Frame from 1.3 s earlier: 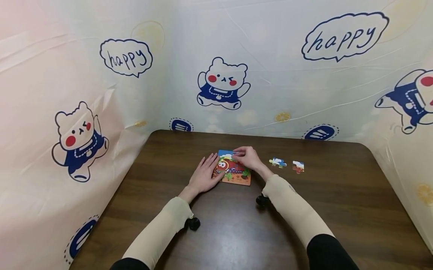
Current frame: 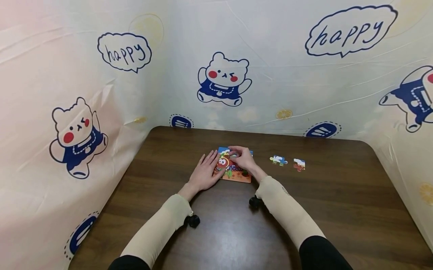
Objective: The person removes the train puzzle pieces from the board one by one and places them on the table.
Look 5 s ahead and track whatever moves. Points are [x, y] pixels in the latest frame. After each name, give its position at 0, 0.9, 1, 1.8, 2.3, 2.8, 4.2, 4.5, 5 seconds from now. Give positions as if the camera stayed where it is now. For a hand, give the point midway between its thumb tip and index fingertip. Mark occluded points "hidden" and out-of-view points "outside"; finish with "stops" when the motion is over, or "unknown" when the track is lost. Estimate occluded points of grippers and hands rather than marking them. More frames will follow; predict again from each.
sky and green hill corner puzzle piece: [224, 151] [224, 152] [224, 152] [227, 150] [235, 152] [247, 152] [263, 157] stops
right hand: [223, 153] [222, 152] [222, 152] [225, 150] [233, 149] [245, 151] [261, 157] [261, 158] [259, 160]

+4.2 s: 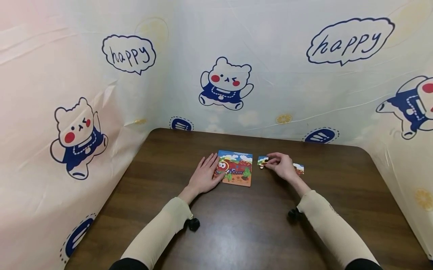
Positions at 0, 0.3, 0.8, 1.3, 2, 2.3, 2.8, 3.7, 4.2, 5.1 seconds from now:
red puzzle piece with green cactus edge: [245, 170] [245, 170] [245, 170] [245, 170] [244, 170] [242, 169] [242, 169] [242, 169] [243, 169] [255, 171]
right hand: [261, 160] [261, 162] [259, 164] [243, 169] [237, 169] [238, 169] [237, 170] [237, 169] [239, 167] [253, 170]

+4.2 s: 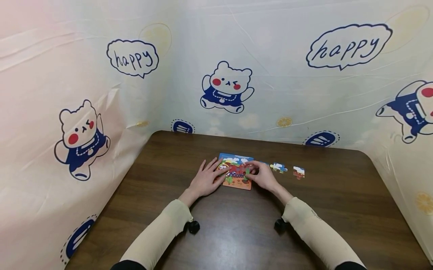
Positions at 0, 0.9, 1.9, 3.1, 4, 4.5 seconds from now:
red puzzle piece with green cactus edge: [244, 171] [255, 174] [279, 184] [294, 190] stops
right hand: [240, 169] [254, 173] [276, 184] [292, 191] stops

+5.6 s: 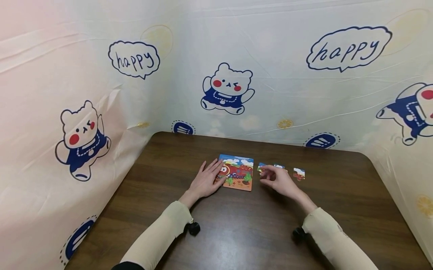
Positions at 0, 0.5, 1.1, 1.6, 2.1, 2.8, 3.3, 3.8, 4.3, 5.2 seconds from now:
right hand: [254, 175] [240, 171] [233, 173] [232, 174] [229, 178] [230, 178] [231, 173] [232, 170] stops

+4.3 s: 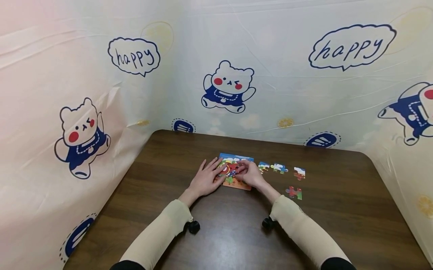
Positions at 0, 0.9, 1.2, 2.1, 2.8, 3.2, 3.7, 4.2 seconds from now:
red puzzle piece with purple wheels: [234, 170] [234, 169] [235, 169] [256, 174] [276, 181] [279, 183] [276, 184] [275, 184]
right hand: [230, 170] [230, 168] [231, 168] [254, 174] [274, 181] [277, 182] [274, 185] [273, 186]

